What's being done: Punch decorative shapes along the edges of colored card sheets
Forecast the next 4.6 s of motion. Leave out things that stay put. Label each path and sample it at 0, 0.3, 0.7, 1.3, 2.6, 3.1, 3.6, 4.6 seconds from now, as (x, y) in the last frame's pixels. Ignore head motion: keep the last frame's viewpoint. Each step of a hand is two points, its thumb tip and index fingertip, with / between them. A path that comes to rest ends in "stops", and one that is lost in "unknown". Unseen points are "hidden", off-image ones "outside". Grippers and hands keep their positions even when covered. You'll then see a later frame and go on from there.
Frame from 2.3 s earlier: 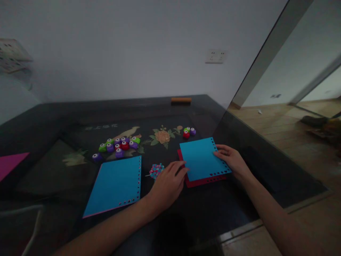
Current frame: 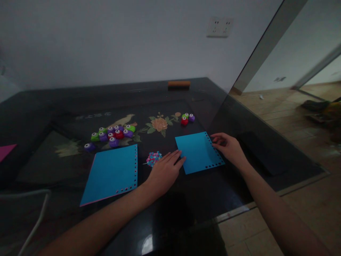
blue punched card sheet: (112, 173) (112, 173) (112, 173) (112, 173) (112, 173) (109, 171) (107, 166) (110, 151)
left hand: (176, 166)/(185, 158) (177, 167)/(185, 159) (162, 153)/(170, 145) (101, 156)/(108, 149) (111, 166)/(109, 150) (97, 154)/(101, 151) (92, 151)/(94, 148) (111, 169)/(117, 158)
right hand: (213, 144)/(211, 137) (213, 144)/(211, 138) (213, 140)/(213, 137) (180, 138)/(177, 137) (132, 160)/(130, 146) (130, 151)/(137, 150) (126, 151)/(139, 147) (128, 138)/(137, 141)

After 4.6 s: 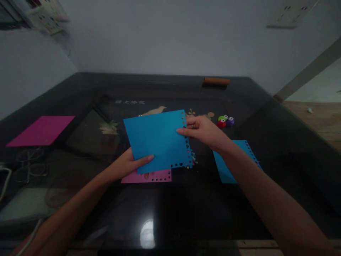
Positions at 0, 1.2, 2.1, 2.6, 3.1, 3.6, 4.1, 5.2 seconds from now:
blue punched card sheet: (159, 141) (193, 156) (225, 132) (233, 130) (224, 129) (225, 126) (223, 128) (222, 135)
purple craft punch: (150, 131) (150, 131) (150, 130) (179, 148) (182, 159) (190, 159) stops
left hand: (153, 157)/(154, 147) (178, 171)/(171, 177) (154, 130)/(147, 130) (184, 153)/(180, 143) (192, 166)/(189, 155) (195, 162)/(193, 154) (194, 165)/(193, 153) (196, 162)/(191, 159)
right hand: (177, 132)/(182, 136) (198, 172)/(193, 162) (209, 153)/(215, 161) (212, 150)/(223, 163) (217, 147)/(216, 155) (212, 150)/(210, 156) (210, 154)/(207, 158) (204, 157)/(203, 149)

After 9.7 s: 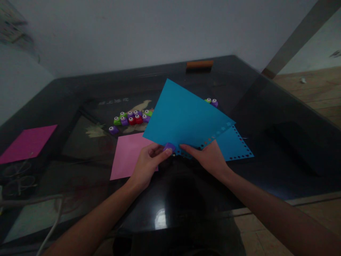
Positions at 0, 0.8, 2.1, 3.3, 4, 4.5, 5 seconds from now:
blue punched card sheet: (185, 118) (184, 120) (194, 112) (197, 109) (232, 104) (243, 113) (219, 136)
purple craft punch: (169, 148) (169, 148) (170, 149) (164, 144) (165, 142) (169, 141) (187, 100)
left hand: (173, 149)/(173, 145) (172, 148)/(174, 145) (173, 156)/(172, 141) (165, 150)/(168, 135) (167, 143)/(168, 135) (173, 145)/(171, 138) (191, 99)/(188, 102)
right hand: (180, 144)/(179, 133) (181, 144)/(180, 135) (187, 136)/(189, 123) (191, 132)/(189, 133) (230, 122)/(229, 120) (246, 125)/(241, 125) (233, 142)/(226, 139)

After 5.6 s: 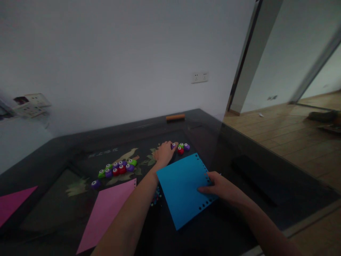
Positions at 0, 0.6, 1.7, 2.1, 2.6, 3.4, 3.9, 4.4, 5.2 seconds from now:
blue punched card sheet: (186, 188) (189, 177) (195, 175) (193, 178) (194, 179) (194, 179) (194, 181) stops
left hand: (176, 146)/(173, 147) (159, 151)/(166, 158) (169, 180)/(169, 188) (173, 193)/(178, 188) (177, 199)/(182, 189) stops
right hand: (198, 190)/(195, 185) (199, 182)/(195, 175) (205, 168)/(207, 165) (204, 172)/(206, 167) (202, 172)/(205, 167) (203, 173)/(205, 167) (206, 173)/(206, 165) (206, 173)/(206, 166) (207, 171)/(207, 163)

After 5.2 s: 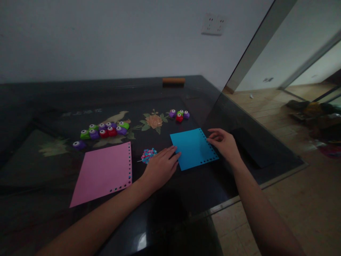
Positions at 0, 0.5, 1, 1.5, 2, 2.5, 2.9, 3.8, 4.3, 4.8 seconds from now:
light pink punched card sheet: (104, 172) (104, 172) (104, 172) (104, 172) (104, 172) (104, 172) (104, 172) (104, 172) (104, 172) (101, 164)
left hand: (176, 162)/(181, 154) (177, 163)/(182, 156) (177, 164)/(182, 156) (173, 155)/(180, 147) (89, 149)/(97, 143) (91, 152)/(99, 146) (97, 156)/(105, 147) (109, 169)/(107, 148) (109, 168)/(104, 150) (93, 149)/(72, 127)
right hand: (207, 139)/(208, 131) (203, 142)/(202, 135) (204, 143)/(203, 136) (206, 139)/(205, 135) (206, 137)/(205, 135) (171, 131)/(169, 128) (126, 139)/(124, 137) (125, 161)/(122, 144) (126, 152)/(128, 151) (122, 147)/(124, 153)

